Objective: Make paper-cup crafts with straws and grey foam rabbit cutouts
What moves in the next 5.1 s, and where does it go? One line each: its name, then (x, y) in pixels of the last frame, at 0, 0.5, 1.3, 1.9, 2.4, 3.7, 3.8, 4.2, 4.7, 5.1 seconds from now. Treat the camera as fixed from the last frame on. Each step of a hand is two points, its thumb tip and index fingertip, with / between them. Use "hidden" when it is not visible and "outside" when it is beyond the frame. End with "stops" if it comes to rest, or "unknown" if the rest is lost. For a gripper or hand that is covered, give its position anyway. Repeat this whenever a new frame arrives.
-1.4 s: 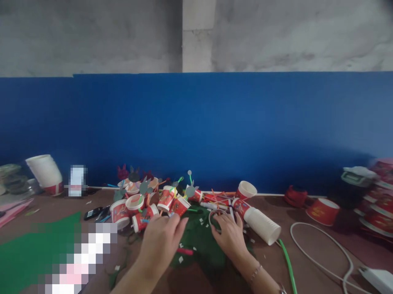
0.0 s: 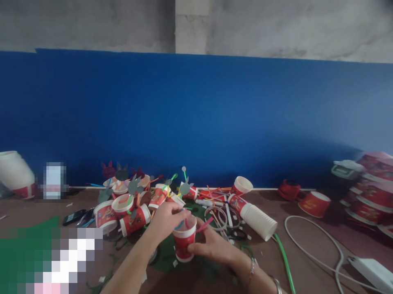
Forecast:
red paper cup with straws: (185, 239) (175, 241) (174, 232) (172, 235) (169, 241) (170, 243) (170, 243) (172, 246) stops
thin white tape roll: (216, 219) (216, 219) (216, 219) (213, 213) (200, 197) (197, 202) (196, 203) (196, 203) (199, 202) (199, 202)
left hand: (189, 210)/(182, 222) (179, 213)/(174, 218) (178, 206)/(179, 206) (179, 203)/(179, 205) (183, 202)/(187, 190) (187, 202)/(187, 187) (189, 203)/(187, 188) (192, 210)/(191, 189) (192, 210)/(195, 199) (191, 207)/(187, 197)
right hand: (191, 250)/(183, 220) (205, 237)/(201, 245) (195, 244)/(197, 251) (215, 221)/(210, 219) (201, 203)/(200, 202) (205, 221)/(198, 223) (207, 224)/(198, 227) (201, 224)/(194, 221) (203, 220)/(194, 223) (198, 217)/(194, 219)

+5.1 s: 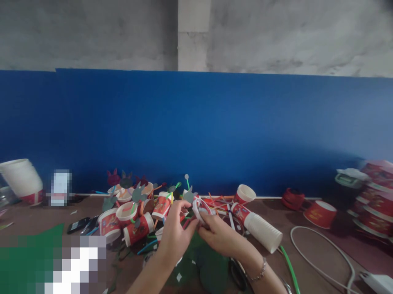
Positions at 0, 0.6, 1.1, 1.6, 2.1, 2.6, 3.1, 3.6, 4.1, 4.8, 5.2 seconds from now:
red paper cup with straws: (177, 257) (178, 257) (173, 251) (169, 246) (170, 247) (170, 247) (174, 252) (187, 259) (186, 264) (187, 266) (189, 265)
thin white tape roll: (202, 211) (199, 209) (199, 208) (217, 218) (225, 225) stops
left hand: (194, 217)/(191, 206) (193, 213)/(196, 217) (192, 216)/(197, 218) (172, 203)/(175, 208) (182, 208)/(183, 218) (180, 208)/(185, 208) (167, 221)/(173, 216) (187, 225)/(188, 215) (187, 227)/(189, 216) stops
right hand: (201, 227)/(197, 229) (198, 216)/(201, 230) (199, 217)/(207, 231) (221, 222)/(218, 227) (187, 219)/(189, 219) (196, 218)/(192, 221) (191, 218)/(191, 223) (192, 225)/(189, 230) (191, 228)/(189, 233) (192, 228)/(189, 233) (193, 233)/(192, 234)

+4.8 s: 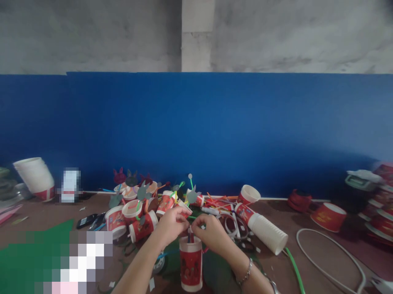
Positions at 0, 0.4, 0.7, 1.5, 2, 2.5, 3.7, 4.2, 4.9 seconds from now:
red paper cup with straws: (191, 264) (193, 263) (193, 264) (190, 257) (192, 252) (194, 260) (196, 256) (195, 254) (196, 259)
left hand: (188, 226)/(191, 214) (190, 227)/(193, 216) (191, 228)/(195, 216) (190, 237)/(197, 215) (191, 236)/(195, 214) (193, 239)/(196, 209) (194, 237)/(197, 209) (194, 233)/(195, 208) (194, 237)/(198, 209)
right hand: (195, 227)/(192, 232) (196, 231)/(196, 233) (194, 236)/(195, 236) (195, 230)/(196, 231) (196, 227)/(198, 229) (195, 230)/(198, 232) (198, 230)/(202, 232) (196, 226)/(201, 230) (196, 230)/(202, 230)

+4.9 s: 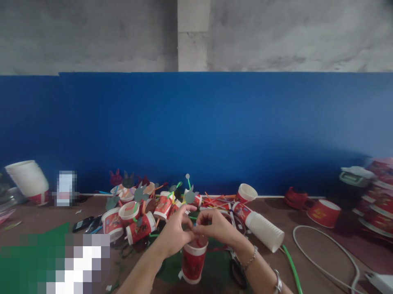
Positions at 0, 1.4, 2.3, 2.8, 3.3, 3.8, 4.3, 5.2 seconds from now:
red paper cup with straws: (193, 260) (193, 232) (194, 233) (195, 234) (192, 242) (180, 236) (182, 233) (182, 241)
left hand: (192, 238)/(196, 209) (188, 220)/(190, 224) (188, 220)/(191, 223) (190, 222)/(193, 228) (191, 222)/(191, 222) (183, 216)/(183, 216) (183, 218)/(182, 219) (187, 223)/(188, 219)
right hand: (194, 230)/(199, 230) (195, 219)/(193, 227) (197, 220)/(194, 226) (199, 222)/(196, 228) (202, 221)/(200, 224) (218, 213)/(214, 213) (214, 219)/(212, 226) (216, 272)/(206, 267)

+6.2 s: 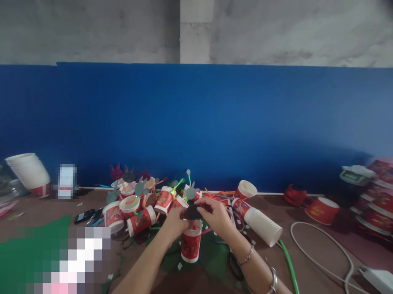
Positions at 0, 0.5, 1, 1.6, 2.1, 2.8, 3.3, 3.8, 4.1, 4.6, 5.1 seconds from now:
red paper cup with straws: (191, 243) (192, 244) (191, 243) (191, 246) (192, 247) (191, 245) (191, 245) (191, 244) (191, 244) (189, 244) (184, 226)
dark grey foam cutout: (192, 212) (192, 212) (192, 211) (192, 211) (193, 211) (192, 210) (191, 208) (190, 210) (191, 210) (191, 209) (179, 200)
left hand: (199, 223)/(197, 215) (200, 221)/(198, 217) (194, 218)/(192, 222) (196, 219)/(193, 222) (198, 223)/(196, 222) (197, 216)/(193, 220) (197, 214)/(192, 220) unknown
right hand: (200, 208)/(194, 205) (199, 209)/(193, 206) (200, 209)/(196, 208) (200, 209)/(197, 209) (201, 208)/(198, 208) (199, 211)/(196, 209) (199, 212)/(195, 209) (198, 216)/(195, 213) (200, 215)/(196, 212) (199, 218)/(196, 216) (205, 202)/(202, 199)

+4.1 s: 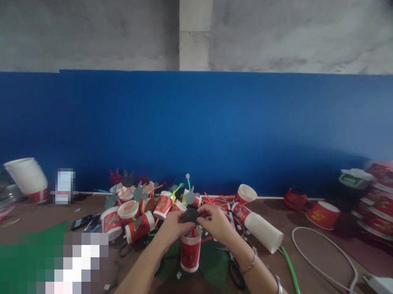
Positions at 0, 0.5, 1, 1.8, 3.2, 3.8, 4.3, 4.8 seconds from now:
red paper cup with straws: (190, 251) (189, 251) (183, 232) (177, 242) (180, 250) (185, 258) (185, 255) (184, 252)
thin white tape roll: hidden hidden (218, 226) (219, 224) (209, 211) (202, 204) (201, 204) (196, 209)
dark grey foam cutout: (190, 216) (190, 215) (179, 205) (176, 211) hidden (176, 210) (175, 210) hidden
left hand: (197, 226)/(195, 222) (195, 225)/(191, 226) (184, 209)/(183, 211) (176, 213)/(174, 219) (187, 212)/(193, 210) (195, 220)/(202, 211) (194, 222)/(202, 207) (193, 214)/(195, 218)
right hand: (199, 220)/(196, 217) (199, 223)/(195, 222) (205, 207)/(202, 204) (218, 222)/(215, 224) (214, 219)/(212, 220) (204, 215)/(202, 216) (204, 215)/(202, 216) (200, 217)/(200, 222)

